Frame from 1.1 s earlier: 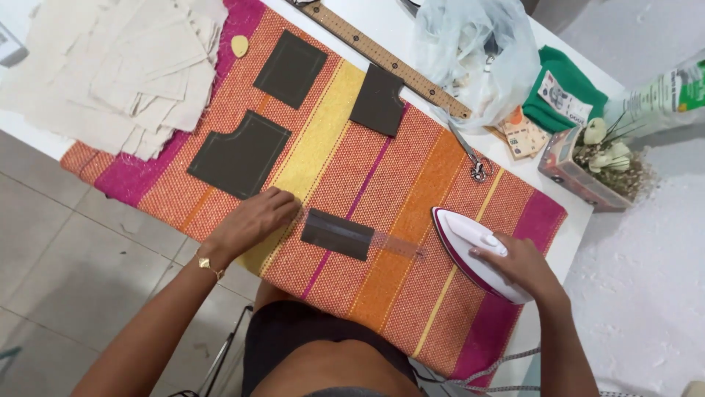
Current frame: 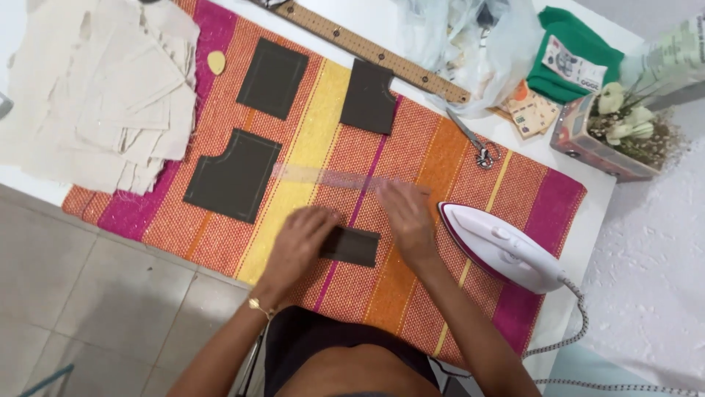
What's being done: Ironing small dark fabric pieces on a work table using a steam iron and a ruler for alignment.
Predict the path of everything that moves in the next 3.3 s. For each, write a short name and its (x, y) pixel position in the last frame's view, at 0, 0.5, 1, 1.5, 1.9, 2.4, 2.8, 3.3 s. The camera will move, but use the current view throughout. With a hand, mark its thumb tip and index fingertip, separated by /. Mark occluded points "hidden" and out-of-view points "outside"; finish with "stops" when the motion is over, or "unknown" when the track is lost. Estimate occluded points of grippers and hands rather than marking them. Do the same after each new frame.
white and magenta steam iron: (501, 246) (486, 242) (416, 233) (379, 221) (362, 218) (359, 219) (359, 219) (369, 224)
left hand: (319, 232)/(335, 216) (326, 254)/(336, 232) (327, 254)/(336, 233) (324, 253)/(328, 235) (297, 244)/(303, 234) (278, 238)/(285, 232) (292, 238)/(294, 234) (308, 239)/(305, 240)
right hand: (388, 211)/(376, 199) (487, 242)/(510, 226) (425, 248)/(439, 230) (387, 237)/(402, 218) (369, 233)/(384, 213) (364, 234)/(381, 213) (363, 233)/(380, 212) (374, 239)/(390, 218)

